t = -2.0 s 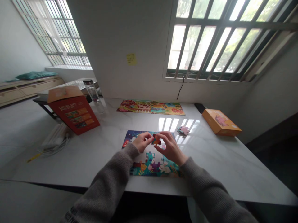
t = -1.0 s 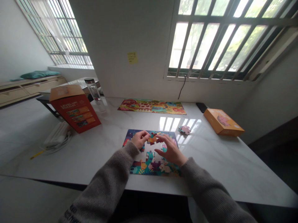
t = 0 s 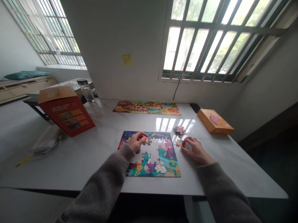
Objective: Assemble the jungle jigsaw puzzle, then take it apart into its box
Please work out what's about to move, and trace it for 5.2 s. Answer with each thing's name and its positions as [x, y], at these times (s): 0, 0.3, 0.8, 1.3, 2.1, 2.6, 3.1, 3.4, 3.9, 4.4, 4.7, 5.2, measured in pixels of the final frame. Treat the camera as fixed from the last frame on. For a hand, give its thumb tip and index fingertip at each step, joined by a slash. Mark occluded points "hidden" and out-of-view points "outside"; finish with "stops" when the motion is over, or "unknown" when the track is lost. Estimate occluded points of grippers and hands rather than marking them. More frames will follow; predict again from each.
pink puzzle piece: [180, 129] [180, 129] [182, 141] stops
purple puzzle piece: hidden hidden [180, 129] [181, 130] [150, 137] [151, 140] [153, 140] [160, 142] [163, 141] stops
left hand: [147, 138]/[147, 138] [147, 139]/[147, 138] [147, 138]/[147, 138] [148, 140]/[148, 139] [148, 136]/[148, 135] [152, 144]/[151, 138] [151, 145]/[151, 137] [157, 145]/[157, 140] [160, 145]/[161, 142] stops
right hand: [183, 147]/[183, 145] [181, 134]/[181, 132] [182, 144]/[183, 142] [183, 132]/[182, 131] [157, 139]/[157, 137] [155, 141]/[154, 132] [167, 135]/[164, 130] [170, 139]/[164, 136] [169, 139]/[163, 138] [166, 142]/[164, 144] [166, 143]/[164, 144] [165, 144]/[165, 146]

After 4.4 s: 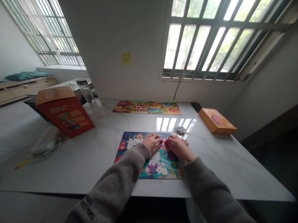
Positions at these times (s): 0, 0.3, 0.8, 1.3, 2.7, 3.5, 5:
dark multicolored puzzle piece: [180, 129] [180, 129] [180, 129] [180, 130] [155, 133] [151, 143] [156, 141]
left hand: [161, 145]/[163, 143] [161, 145]/[164, 143] [161, 145]/[163, 144] [159, 147]/[162, 144] [152, 131]/[151, 135] [150, 139]/[148, 142] [131, 144]/[135, 134]
right hand: [168, 143]/[165, 145] [167, 143]/[165, 145] [167, 145]/[166, 147] [178, 133]/[175, 131] [165, 139]/[164, 135] [155, 149]/[151, 140] [159, 146]/[157, 137]

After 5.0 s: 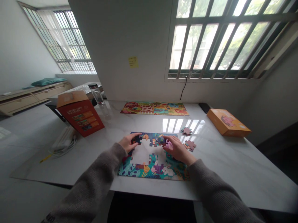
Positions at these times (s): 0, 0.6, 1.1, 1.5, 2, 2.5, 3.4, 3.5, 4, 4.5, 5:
dark multicolored puzzle piece: [162, 141] [161, 142] [140, 142] [137, 142] [138, 141] [137, 141] [137, 141] [137, 141] hidden hidden hidden
dark navy puzzle piece: [137, 139] [119, 134] [117, 137] [117, 137] [117, 137] [117, 137] [122, 136] [127, 136] [146, 138] [146, 140] [144, 139]
blue puzzle piece: [137, 141] [119, 136] [116, 138] stops
left hand: [137, 144]/[141, 135] [118, 136]/[122, 132] [126, 142]/[132, 142] [128, 144]/[134, 141] [129, 145]/[135, 142] [130, 146]/[136, 143] [122, 140]/[122, 133] [126, 141]/[127, 134] [143, 142]/[144, 134] [145, 147]/[143, 136] [142, 144]/[143, 136]
right hand: [165, 146]/[162, 137] [162, 148]/[161, 140] [143, 147]/[142, 141] [140, 145]/[138, 142] [146, 141]/[141, 142] [150, 148]/[140, 145] [148, 149]/[139, 145] [147, 147]/[140, 142] [147, 139]/[149, 136] [146, 138]/[151, 141] [150, 136]/[150, 134]

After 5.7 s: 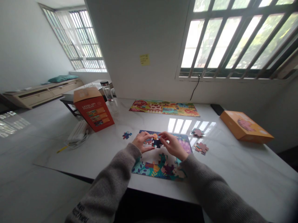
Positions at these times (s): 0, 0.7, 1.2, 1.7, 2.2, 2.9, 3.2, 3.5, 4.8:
blue puzzle piece: [127, 135] [127, 135] [127, 135] [127, 135] [127, 135] [127, 135] [127, 135] [128, 134] [153, 144]
left hand: [154, 148]/[154, 137] [154, 147]/[152, 139] [150, 142]/[151, 140] [150, 144]/[154, 141] [151, 147]/[156, 142] [152, 148]/[156, 142] [147, 141]/[150, 136] [129, 136]/[125, 130] [153, 143]/[151, 135]
right hand: [160, 138]/[159, 138] [158, 147]/[157, 142] [157, 144]/[158, 140] [158, 145]/[157, 141] [160, 144]/[158, 142] [164, 141]/[160, 143] [164, 143]/[160, 145] [164, 143]/[160, 145] [156, 145]/[154, 140]

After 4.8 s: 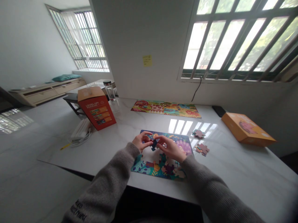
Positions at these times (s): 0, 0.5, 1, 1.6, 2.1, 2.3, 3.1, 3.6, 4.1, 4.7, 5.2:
blue puzzle piece: [154, 144] [155, 139] [154, 139] [155, 139] [161, 139] [159, 142] [152, 138] [132, 133] stops
mauve-brown puzzle piece: [198, 133] [198, 133] [198, 133] [198, 133] [198, 133] [198, 133] [198, 133] [198, 133] [197, 133] [181, 138] [181, 138]
left hand: [154, 143]/[152, 135] [153, 146]/[153, 136] [153, 145]/[153, 136] [153, 146]/[153, 136] [143, 134]/[146, 133] [146, 138]/[149, 138] [152, 144]/[150, 135] [134, 135]/[130, 131] [135, 134]/[131, 127] [145, 141]/[146, 139] [145, 141]/[147, 139]
right hand: [157, 145]/[155, 140] [159, 138]/[161, 141] [158, 143]/[157, 136] [159, 141]/[157, 136] [166, 137]/[162, 137] [164, 140]/[160, 139] [162, 140]/[160, 138] [197, 133]/[198, 131] [197, 134]/[200, 130] [196, 133]/[194, 132] [201, 135]/[201, 131]

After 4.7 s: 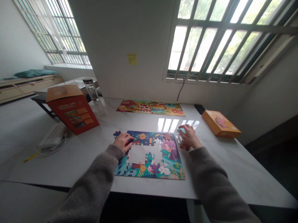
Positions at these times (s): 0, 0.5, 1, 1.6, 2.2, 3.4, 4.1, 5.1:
teal and navy puzzle piece: [182, 131] [182, 130] [183, 131] [155, 137] [155, 135] [150, 132] [151, 133] [157, 137]
teal green puzzle piece: hidden hidden hidden [156, 139] [155, 137] [172, 132] [167, 136] hidden
left hand: [131, 142]/[133, 140] [132, 143]/[133, 140] [132, 141]/[133, 139] [155, 143]/[157, 133] [154, 141]/[153, 133] [151, 136]/[148, 129] [152, 138]/[149, 130] [154, 145]/[156, 135]
right hand: [180, 131]/[179, 129] [185, 132]/[184, 129] [182, 132]/[184, 127] [155, 144]/[155, 133] [157, 140]/[156, 131] [176, 131]/[173, 129] [167, 137]/[165, 136] [161, 137]/[159, 135]

